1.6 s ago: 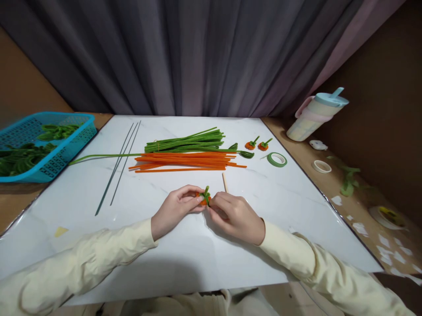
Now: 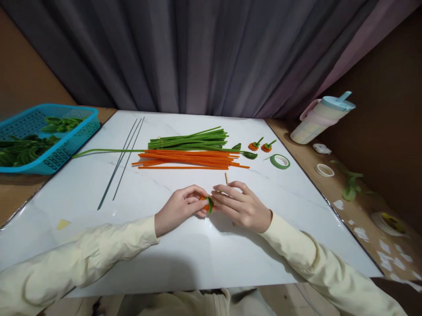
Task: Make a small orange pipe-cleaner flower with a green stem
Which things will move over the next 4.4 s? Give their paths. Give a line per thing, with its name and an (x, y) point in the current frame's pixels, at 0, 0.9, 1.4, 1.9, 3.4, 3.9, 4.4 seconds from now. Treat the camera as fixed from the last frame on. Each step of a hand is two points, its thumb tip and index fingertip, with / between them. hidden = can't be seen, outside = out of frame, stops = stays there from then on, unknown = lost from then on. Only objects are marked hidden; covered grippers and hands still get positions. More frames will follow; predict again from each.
orange pipe-cleaner flower with green stem: (207, 205) (208, 205) (208, 211) (209, 215) (210, 199) (207, 204) (213, 205)
left hand: (212, 200)/(209, 198) (210, 207)/(210, 204) (211, 212)/(212, 208) (211, 213)/(214, 205) (206, 198)/(208, 204) (209, 196)/(205, 205) (207, 199)/(203, 204)
right hand: (217, 205)/(213, 204) (215, 206)/(218, 210) (214, 205)/(218, 216) (210, 206)/(202, 210) (219, 201)/(220, 210) (213, 205)/(215, 211) (215, 194)/(216, 199)

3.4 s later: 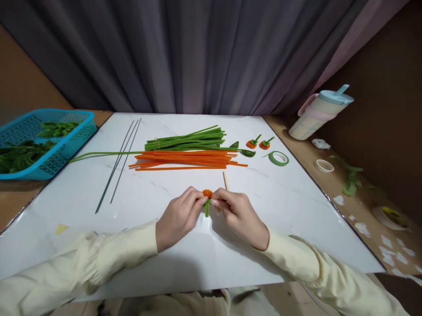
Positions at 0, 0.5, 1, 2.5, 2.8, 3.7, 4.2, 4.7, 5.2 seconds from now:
orange pipe-cleaner flower with green stem: (207, 199) (205, 204) (211, 205) (206, 209) (204, 200) (197, 190) (200, 194) (202, 200) (201, 191)
wooden stick: (226, 183) (226, 183) (226, 183) (229, 183) (236, 186) (234, 221) (233, 215) (229, 209) (231, 203)
left hand: (203, 199)/(205, 205) (207, 197)/(202, 205) (205, 199)/(201, 204) (207, 214)/(209, 208) (207, 207)/(204, 198) (197, 196)/(198, 187) (202, 189)/(198, 186) (205, 194)/(200, 194) (202, 189)/(199, 187)
right hand: (216, 201)/(217, 210) (211, 205)/(213, 211) (213, 193)/(214, 199) (233, 188)/(223, 180) (232, 176)/(225, 164) (214, 201)/(210, 204) (218, 200)/(210, 197) (210, 195)/(217, 206) (216, 184)/(216, 188)

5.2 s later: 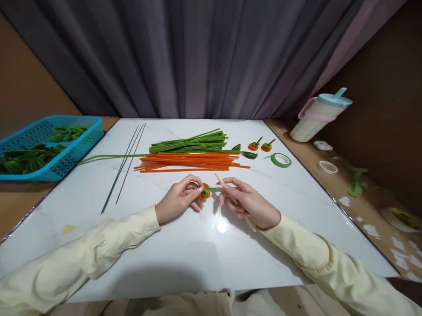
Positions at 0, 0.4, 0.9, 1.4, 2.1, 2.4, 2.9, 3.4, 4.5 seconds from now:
wooden stick: (235, 202) (234, 204) (238, 215) (239, 218) (241, 217) (241, 215) (242, 219) (243, 223) (242, 223)
left hand: (206, 188)/(202, 187) (207, 194)/(204, 187) (204, 198)/(206, 192) (204, 199)/(207, 193) (202, 195)/(205, 190) (202, 198)/(206, 195) (202, 202)/(209, 200) stops
right hand: (219, 184)/(220, 188) (216, 189)/(218, 188) (217, 195)/(207, 192) (216, 198)/(204, 189) (217, 195)/(204, 193) (217, 194)/(205, 189) (216, 195)/(203, 192) (215, 197)/(204, 193) (214, 203)/(206, 194)

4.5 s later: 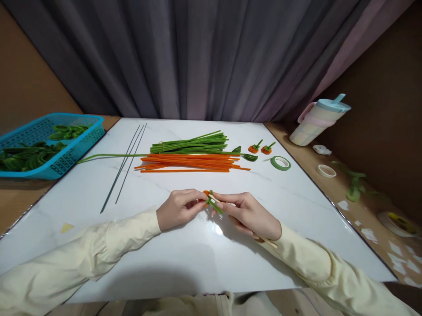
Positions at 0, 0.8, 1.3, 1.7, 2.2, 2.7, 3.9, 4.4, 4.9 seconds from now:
orange pipe-cleaner flower with green stem: (209, 198) (207, 194) (205, 194) (207, 198) (205, 197) (205, 196) (207, 204) (205, 207) (204, 213)
wooden stick: (242, 225) (244, 220) (244, 221) (242, 224) (239, 224) (239, 224) (233, 214) (222, 204) (224, 197)
left hand: (204, 203)/(209, 203) (214, 201)/(216, 194) (204, 200)/(205, 190) (203, 203)/(206, 199) (204, 202)/(204, 201) (205, 200)/(203, 199) (211, 207)/(201, 202) (212, 210)/(201, 202) (208, 213)/(202, 207)
right hand: (215, 204)/(206, 196) (218, 199)/(208, 188) (217, 202)/(207, 188) (215, 202)/(204, 199) (213, 202)/(205, 195) (213, 201)/(203, 204) (219, 208)/(202, 201) (220, 211)/(203, 211) (223, 216)/(207, 218)

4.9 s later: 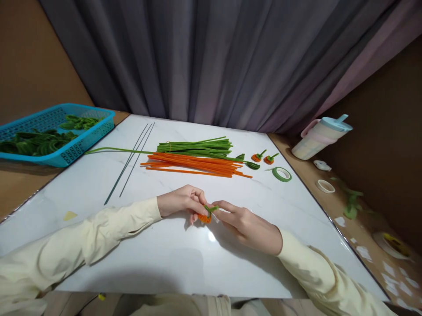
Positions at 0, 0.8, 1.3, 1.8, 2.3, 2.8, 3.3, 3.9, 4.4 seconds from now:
wooden stick: (226, 201) (227, 191) (242, 194) stops
left hand: (210, 215)/(204, 209) (205, 208)/(205, 201) (209, 214)/(207, 202) (207, 219)/(204, 207) (206, 216)/(206, 206) (207, 211)/(206, 204) (209, 214)/(208, 207) (213, 222)/(217, 206) (211, 222)/(214, 215)
right hand: (224, 219)/(208, 220) (236, 194)/(222, 190) (221, 213)/(211, 209) (219, 217)/(208, 215) (224, 219)/(209, 219) (223, 213)/(212, 212) (225, 216)/(212, 215) (230, 213)/(219, 211) (226, 218)/(215, 215)

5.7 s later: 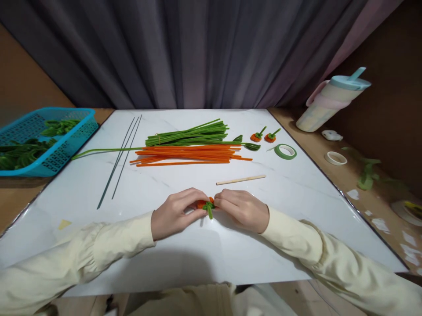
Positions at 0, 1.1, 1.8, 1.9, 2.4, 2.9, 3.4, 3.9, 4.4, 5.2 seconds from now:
left hand: (207, 210)/(212, 204) (206, 210)/(209, 206) (208, 210)/(207, 207) (208, 210)/(208, 207) (208, 209)/(208, 206) (207, 206)/(209, 203) (205, 205)/(211, 203) (205, 205)/(209, 202) (204, 214)/(212, 210) (218, 204)/(209, 210)
right hand: (220, 204)/(215, 208) (215, 207)/(210, 209) (216, 208)/(208, 207) (216, 208)/(206, 207) (217, 203)/(211, 202) (220, 206)/(209, 204) (223, 203)/(212, 204) (219, 200)/(220, 200) (217, 201)/(217, 209) (233, 209)/(226, 211)

